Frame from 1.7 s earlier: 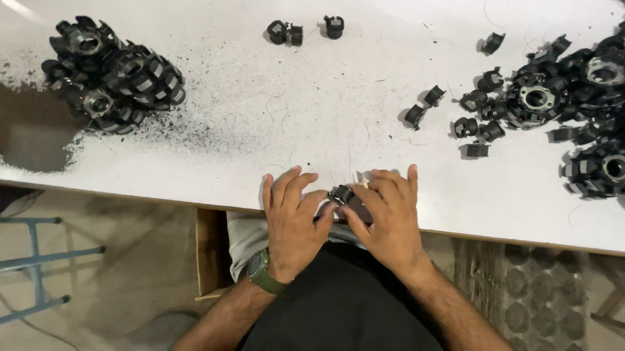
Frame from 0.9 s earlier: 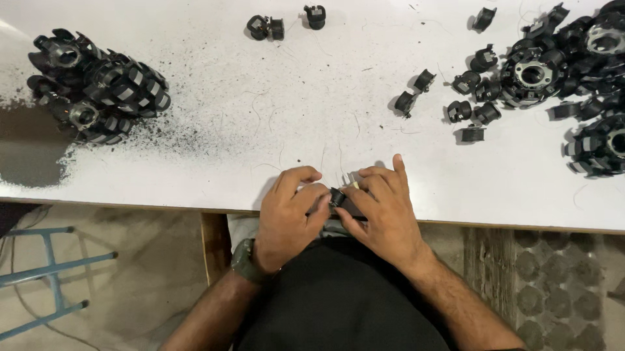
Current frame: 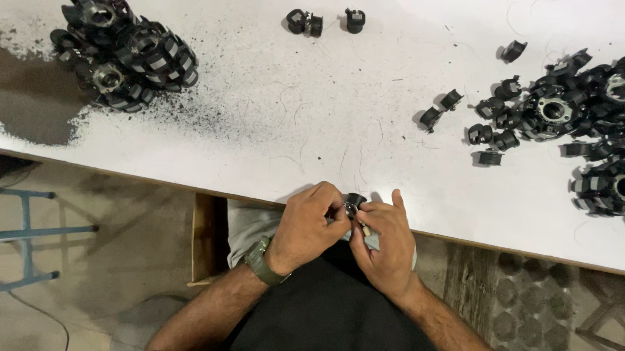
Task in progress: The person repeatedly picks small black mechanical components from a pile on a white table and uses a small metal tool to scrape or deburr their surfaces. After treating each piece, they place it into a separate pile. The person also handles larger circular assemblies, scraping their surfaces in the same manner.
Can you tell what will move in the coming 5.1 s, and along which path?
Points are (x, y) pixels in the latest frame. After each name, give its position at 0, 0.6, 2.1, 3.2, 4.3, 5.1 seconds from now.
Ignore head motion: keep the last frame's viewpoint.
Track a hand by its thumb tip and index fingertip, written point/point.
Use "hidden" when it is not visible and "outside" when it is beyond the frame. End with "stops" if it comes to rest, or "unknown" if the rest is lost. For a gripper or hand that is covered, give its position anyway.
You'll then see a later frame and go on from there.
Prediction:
small blade tool with cream handle: (364, 228) (364, 225) (424, 189) (380, 182) (374, 224) (369, 226)
small black bobbin: (354, 20) (354, 20) (370, 103) (366, 202) (362, 200) (359, 201)
small black bobbin: (315, 25) (315, 25) hidden (335, 164) stops
left hand: (341, 211)/(335, 208) (349, 213)/(343, 210) (383, 114)/(385, 86) (356, 211)/(363, 197) (349, 212)/(349, 205) (348, 213)/(346, 209)
right hand: (355, 226)/(361, 216) (361, 223)/(365, 215) (421, 198)/(415, 189) (361, 215)/(373, 191) (364, 223)/(369, 213) (361, 224)/(366, 217)

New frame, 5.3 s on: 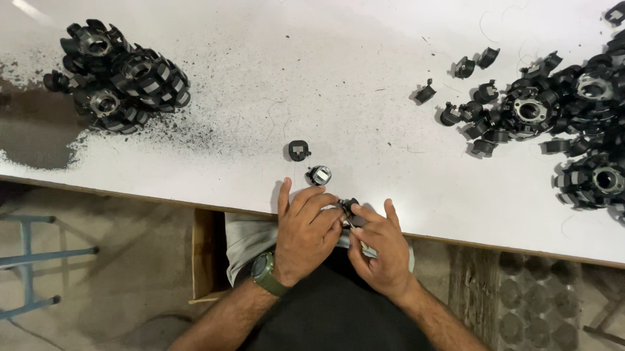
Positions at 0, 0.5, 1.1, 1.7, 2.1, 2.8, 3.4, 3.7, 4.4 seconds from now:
small blade tool with cream handle: (354, 229) (356, 222) (377, 190) (372, 201) (379, 195) (373, 198) (377, 200) (376, 236) (370, 234)
small black bobbin: (350, 209) (352, 207) (365, 209) (358, 218) (363, 209) stops
left hand: (340, 218)/(339, 215) (340, 221)/(341, 217) (359, 234)/(357, 195) (343, 223)/(346, 220) (334, 235)/(330, 205) (337, 220)/(340, 215) (342, 218)/(339, 217) (347, 224)/(339, 221) (347, 223)/(341, 222)
right hand: (353, 234)/(358, 230) (354, 228)/(353, 222) (366, 219)/(371, 203) (357, 230)/(364, 211) (360, 222)/(370, 207) (356, 224)/(367, 210) (360, 227)/(367, 208) (370, 236)/(377, 226) (366, 234)/(368, 223)

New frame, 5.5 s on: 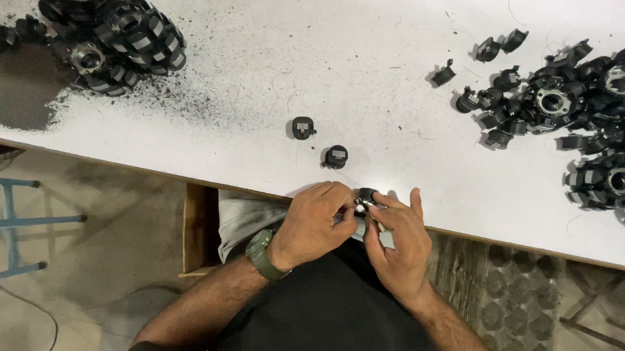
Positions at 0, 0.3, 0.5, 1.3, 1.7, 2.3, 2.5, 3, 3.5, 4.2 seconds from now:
small blade tool with cream handle: (374, 220) (376, 217) (376, 216) (385, 173) (377, 178) (379, 178) (399, 187) (370, 211) stops
small black bobbin: (365, 199) (364, 198) (365, 197) (441, 129) (463, 123) stops
small black bobbin: (336, 156) (336, 156) (336, 156) (346, 181) (356, 187) stops
left hand: (351, 211)/(345, 206) (350, 213)/(346, 205) (349, 213)/(346, 204) (356, 187)/(349, 170) (335, 195)/(351, 160) (330, 223)/(330, 210) (347, 249)/(343, 212) (350, 205)/(345, 191) (348, 204)/(350, 196) (345, 201)/(345, 197)
right hand: (371, 220)/(371, 212) (374, 221)/(375, 210) (375, 222)/(379, 212) (364, 209)/(373, 180) (356, 204)/(368, 185) (356, 205)/(370, 188) (382, 205)/(388, 193) (364, 215)/(372, 206) (362, 213)/(367, 204) (363, 215)/(368, 210)

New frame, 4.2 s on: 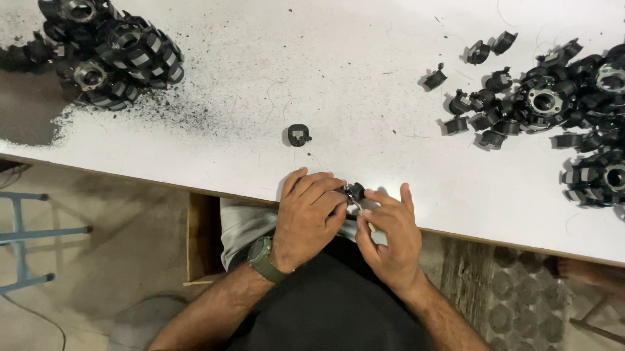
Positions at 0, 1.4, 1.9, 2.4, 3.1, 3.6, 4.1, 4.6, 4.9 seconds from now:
small blade tool with cream handle: (365, 216) (364, 175) (366, 183) (368, 185) (365, 186) (363, 226) (365, 224) (387, 199) (406, 176)
small black bobbin: (354, 192) (351, 191) (346, 197) (348, 198) (346, 201) (354, 200) (354, 198) (376, 174) (433, 143)
left hand: (343, 205)/(342, 201) (341, 201)/(344, 182) (333, 206)/(331, 187) (332, 204)/(333, 198) (330, 204)/(325, 201) (341, 208)/(332, 205) (341, 208)/(332, 206) (339, 191)/(333, 185) (279, 143)/(321, 116)
right hand: (361, 219)/(365, 213) (351, 208)/(358, 182) (350, 212)/(359, 194) (351, 213)/(361, 196) (350, 215)/(360, 197) (355, 227)/(362, 216) (357, 222)/(358, 214) (381, 195)/(383, 182) (409, 189)/(403, 183)

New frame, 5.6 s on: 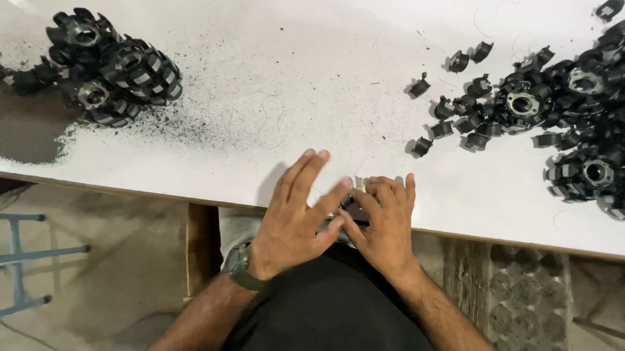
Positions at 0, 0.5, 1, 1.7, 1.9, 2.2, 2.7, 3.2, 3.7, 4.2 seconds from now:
small blade tool with cream handle: (359, 184) (372, 196) (349, 221) (345, 218) (348, 222) (345, 213) (340, 210) (356, 178) stops
left hand: (342, 218)/(348, 181) (326, 210)/(325, 206) (327, 212)/(327, 207) (329, 207)/(325, 206) (324, 208)/(325, 204) (325, 207)/(326, 202) (322, 204)/(326, 196) (333, 195)/(332, 187) (322, 202)/(322, 199) (322, 194)/(322, 192)
right hand: (340, 214)/(350, 190) (353, 216)/(357, 201) (346, 224)/(350, 214) (343, 225)/(346, 214) (345, 224)/(347, 215) (342, 223)/(343, 217) (343, 216)/(339, 209) (339, 205)/(347, 184) (336, 208)/(345, 189) (340, 211)/(344, 191)

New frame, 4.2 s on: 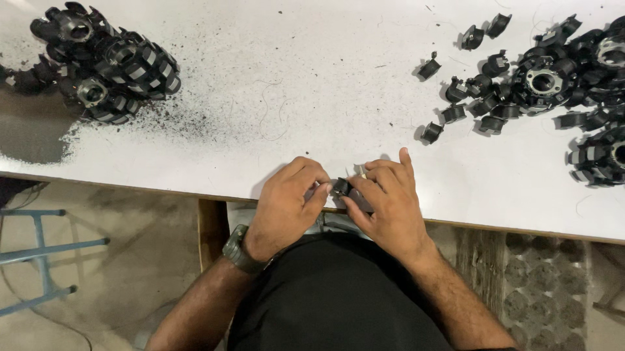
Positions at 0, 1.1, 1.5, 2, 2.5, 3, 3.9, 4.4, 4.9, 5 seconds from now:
small blade tool with cream handle: (361, 172) (360, 202) (368, 165) (430, 62) outside (299, 99) (389, 178) (381, 173) (394, 169) (393, 174)
small black bobbin: (341, 187) (354, 185) hidden hidden hidden hidden hidden hidden hidden hidden
black circular stator assembly: (135, 61) (135, 61) (135, 61) (135, 61) (135, 61) (135, 61) (226, 129) (229, 137) (336, 183) (342, 184)
black circular stator assembly: (159, 76) (159, 76) (159, 76) (159, 76) (159, 76) (159, 76) (130, 89) (182, 116) (224, 137) (224, 137)
bunch of small black bobbins: (484, 96) (484, 96) (484, 96) (496, 44) outside outside stops
left hand: (327, 186)/(327, 183) (345, 196)/(335, 195) (315, 173)/(312, 167) (299, 178)/(297, 174) (310, 172)/(307, 167) (254, 227)/(255, 215) (187, 138)/(149, 77) (234, 167)/(245, 89) (358, 204)/(347, 139) (363, 206)/(348, 146)
right hand: (347, 202)/(350, 181) (359, 206)/(357, 196) (381, 169)/(379, 159) (432, 65)/(436, 56) outside (295, 104)/(291, 98) (392, 184)/(385, 182) (379, 179)/(384, 172) (391, 177)/(406, 164) (391, 182)/(404, 171)

